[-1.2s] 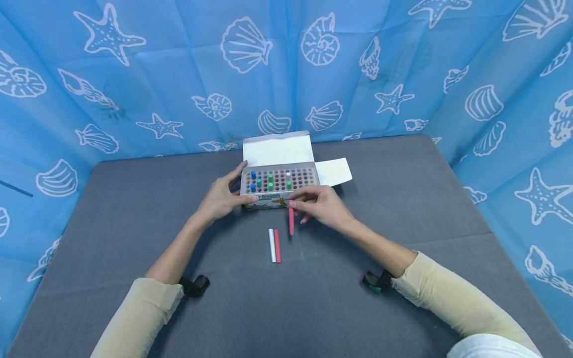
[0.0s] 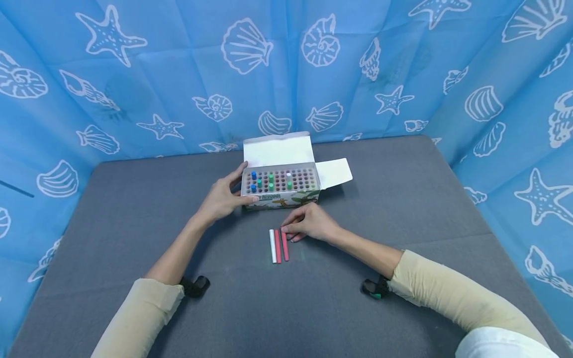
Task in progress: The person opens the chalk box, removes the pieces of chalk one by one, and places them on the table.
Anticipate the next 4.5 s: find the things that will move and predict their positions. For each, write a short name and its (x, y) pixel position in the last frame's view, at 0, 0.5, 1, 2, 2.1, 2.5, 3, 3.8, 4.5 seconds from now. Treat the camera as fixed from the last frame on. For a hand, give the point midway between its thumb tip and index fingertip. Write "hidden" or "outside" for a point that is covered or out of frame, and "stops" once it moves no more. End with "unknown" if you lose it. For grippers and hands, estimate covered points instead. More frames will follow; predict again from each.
right hand: (287, 229) (289, 227) (289, 217) (297, 187) (298, 183) (300, 173) (296, 172) (292, 178) (293, 169)

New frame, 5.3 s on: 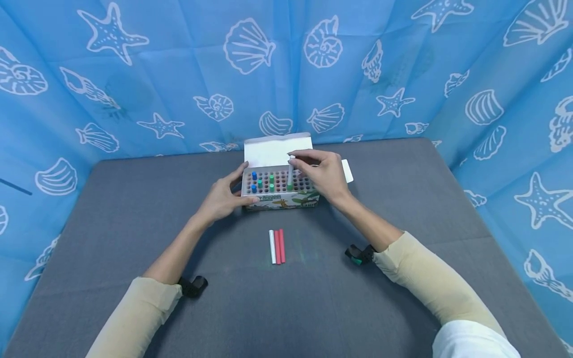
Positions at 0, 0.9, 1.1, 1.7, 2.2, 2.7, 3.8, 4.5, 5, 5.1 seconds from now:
white chalk stick: (291, 172) (296, 204) (296, 212) (293, 230) (291, 242) (288, 245) stops
right hand: (296, 159) (301, 188) (301, 196) (297, 214) (294, 225) (293, 228) (296, 200) (298, 179) (296, 182) (296, 184)

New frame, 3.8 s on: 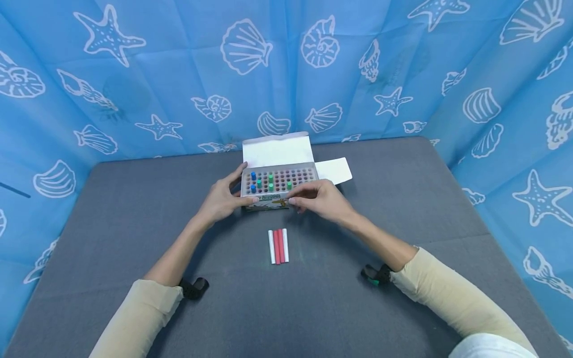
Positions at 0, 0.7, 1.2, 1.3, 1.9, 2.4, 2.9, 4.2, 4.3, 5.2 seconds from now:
green chalk stick: (289, 185) (289, 185) (289, 185) (289, 185) (288, 187) (287, 184) (290, 180) (298, 199) (298, 204) (295, 236)
right hand: (294, 200) (296, 179) (295, 182) (294, 184) (292, 188) (291, 184) (294, 174) (302, 186) (302, 190) (298, 221)

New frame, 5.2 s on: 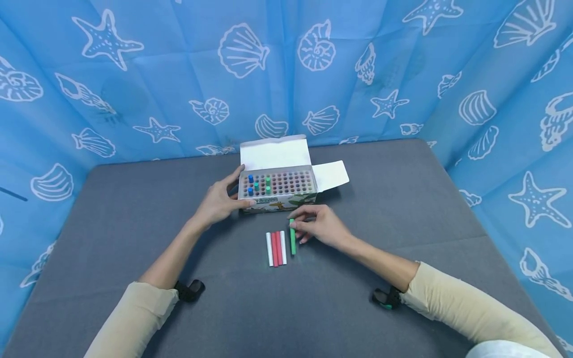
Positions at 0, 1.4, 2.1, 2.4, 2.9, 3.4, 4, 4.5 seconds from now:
right hand: (295, 223) (294, 226) (288, 202) (285, 192) (284, 178) (276, 176) (272, 180) (273, 175)

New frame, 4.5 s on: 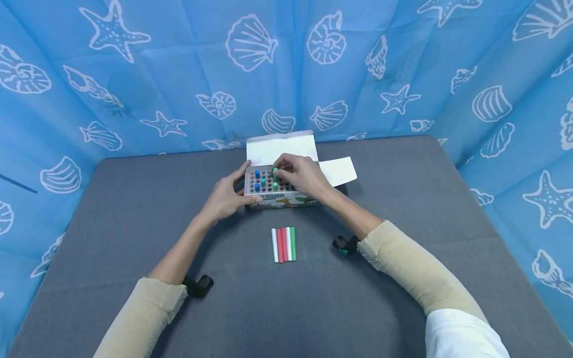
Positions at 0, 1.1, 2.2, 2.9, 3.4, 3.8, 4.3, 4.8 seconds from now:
green chalk stick: (275, 174) (286, 171) (304, 201) (304, 223) (303, 237) (301, 243) stops
right hand: (279, 172) (292, 158) (308, 185) (307, 207) (306, 221) (306, 228) (307, 227) (304, 214)

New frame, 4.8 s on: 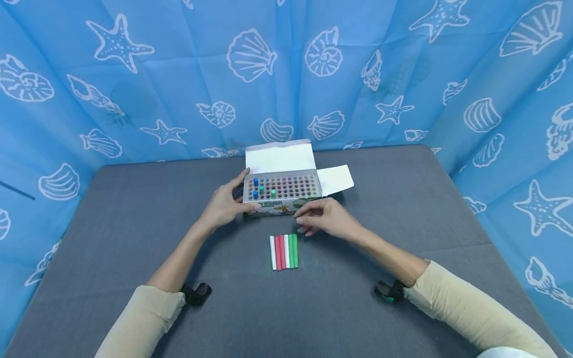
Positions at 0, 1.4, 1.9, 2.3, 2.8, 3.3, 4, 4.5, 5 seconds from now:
light green chalk stick: (273, 193) (273, 193) (273, 193) (273, 193) (274, 190) (275, 188) (279, 182) (292, 186) (301, 206)
right hand: (302, 220) (287, 186) (280, 189) (278, 194) (279, 192) (280, 186) (284, 174) (298, 174) (305, 193)

